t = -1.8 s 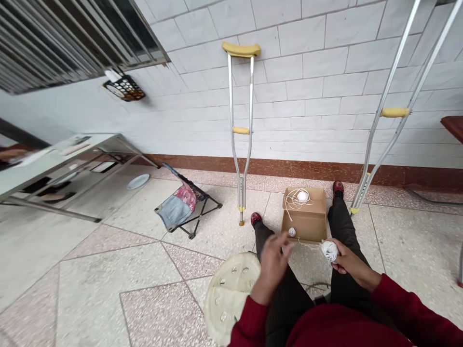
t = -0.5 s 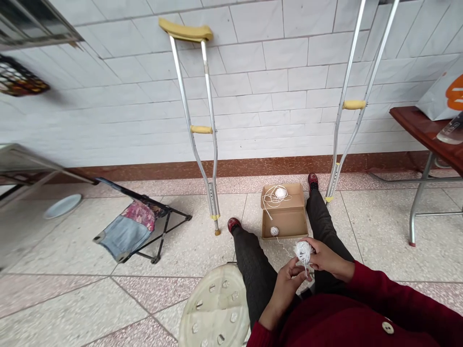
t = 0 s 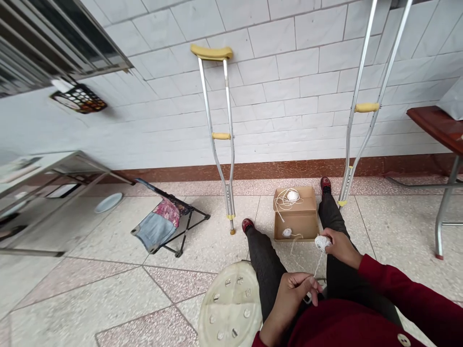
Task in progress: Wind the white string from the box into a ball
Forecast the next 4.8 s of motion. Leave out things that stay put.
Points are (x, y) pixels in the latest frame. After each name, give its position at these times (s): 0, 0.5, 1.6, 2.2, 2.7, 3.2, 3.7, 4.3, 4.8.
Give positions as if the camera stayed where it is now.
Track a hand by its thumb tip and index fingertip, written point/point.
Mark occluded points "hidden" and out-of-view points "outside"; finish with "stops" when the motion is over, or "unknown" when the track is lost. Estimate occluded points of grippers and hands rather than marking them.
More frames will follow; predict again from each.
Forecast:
large white string ball: (323, 243) (319, 245) (316, 278) (308, 248) (316, 274) (313, 255) (313, 253) (309, 260) (316, 285)
left hand: (316, 277)/(325, 295) (306, 269)/(310, 288) (301, 252)/(300, 261) (311, 265)/(312, 276) (306, 253)/(306, 260) (300, 266)/(302, 280) (310, 256)/(310, 264) (302, 271)/(305, 282) (307, 256)/(304, 266)
right hand: (326, 249)/(321, 241) (324, 254)/(316, 244) (322, 282)/(316, 271) (312, 254)/(307, 245) (321, 279)/(314, 262) (317, 262)/(308, 252) (315, 258)/(313, 248) (309, 270)/(303, 257) (320, 289)/(311, 268)

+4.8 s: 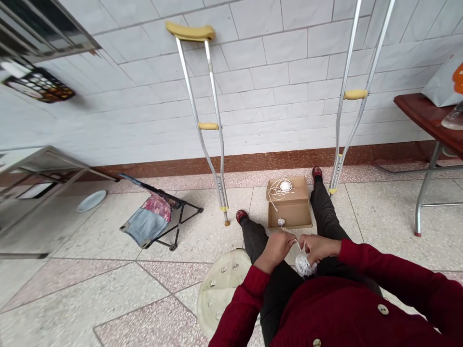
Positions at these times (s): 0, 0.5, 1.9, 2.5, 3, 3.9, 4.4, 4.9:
large white string ball: (305, 264) (299, 234) (302, 241) (305, 224) (310, 254) (315, 254) (302, 233) (306, 249)
left hand: (297, 239)/(294, 248) (295, 245)/(298, 259) (301, 251)/(306, 258) (303, 255)/(307, 272) (298, 236)/(296, 243) (296, 247)/(304, 249) (301, 242)/(302, 252) (298, 250)/(298, 262)
right hand: (309, 268)/(301, 250) (302, 239)/(295, 227) (307, 252)/(297, 235) (305, 227)/(306, 225) (314, 257)/(310, 248) (318, 257)/(310, 254) (304, 237)/(306, 229) (309, 252)/(303, 245)

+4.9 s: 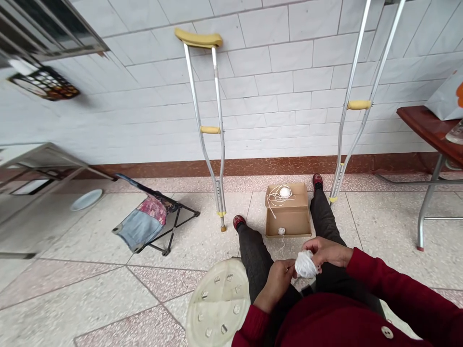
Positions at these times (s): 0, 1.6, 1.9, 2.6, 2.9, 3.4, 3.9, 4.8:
large white string ball: (307, 264) (316, 268) (308, 245) (312, 274) (307, 225) (308, 257) (308, 226) (307, 254)
left hand: (297, 264)/(297, 278) (297, 251)/(297, 261) (300, 247)/(300, 255) (295, 240)/(296, 247) (304, 246)/(305, 257) (293, 240)/(294, 250) (304, 245)/(303, 256) unknown
right hand: (310, 268)/(303, 260) (318, 270)/(312, 263) (308, 251)/(311, 244) (314, 273)/(308, 262) (307, 230)/(308, 219) (312, 260)/(304, 249) (308, 231)/(309, 222) (312, 264)/(302, 247)

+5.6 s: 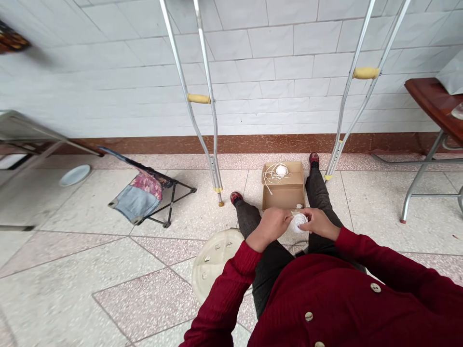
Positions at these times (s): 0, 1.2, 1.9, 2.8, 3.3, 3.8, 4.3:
large white string ball: (299, 223) (307, 219) (297, 201) (296, 187) (304, 217) (303, 229) (299, 185)
left hand: (292, 217)/(289, 225) (289, 213)/(285, 223) (294, 219)/(294, 228) (296, 214)/(298, 216) (294, 210)/(293, 217) unknown
right hand: (300, 228)/(299, 221) (311, 221)/(306, 216) (300, 202)/(297, 201) (298, 189)/(298, 189) (305, 219)/(308, 215) (306, 225)/(302, 220) (301, 188)/(303, 186)

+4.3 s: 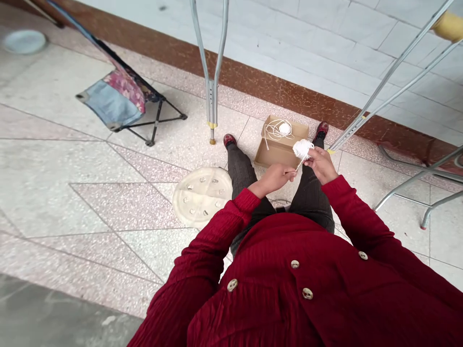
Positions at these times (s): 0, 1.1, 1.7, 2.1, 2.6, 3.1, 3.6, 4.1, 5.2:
large white string ball: (303, 148) (311, 151) (313, 163) (322, 163) (317, 174) (311, 185) (294, 181) (297, 157) (286, 189)
left hand: (296, 174)/(293, 182) (299, 177)/(299, 184) (311, 171)/(307, 178) (309, 179)/(307, 185) (287, 191)/(283, 199) (287, 189)/(282, 197) (291, 174)/(288, 181) (273, 183)/(270, 192) unknown
right hand: (304, 151)/(306, 152) (316, 150)/(312, 150) (314, 166)/(316, 164) (325, 166)/(324, 156) (319, 177)/(318, 167) (314, 189)/(308, 174) (293, 183)/(293, 175) (298, 161)/(296, 158) (286, 193)/(286, 182)

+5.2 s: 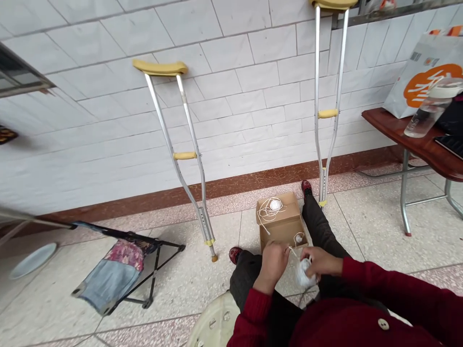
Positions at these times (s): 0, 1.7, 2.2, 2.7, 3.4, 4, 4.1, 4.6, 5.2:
large white string ball: (307, 273) (308, 274) (296, 239) (312, 285) (304, 268) (306, 240) (302, 244) (309, 272) (313, 293)
right hand: (308, 278)/(302, 264) (309, 277)/(303, 264) (296, 241)/(293, 232) (314, 290)/(304, 267) (311, 274)/(296, 261) (308, 247)/(304, 235) (306, 249)/(299, 237) (321, 282)/(301, 268) (325, 301)/(300, 288)

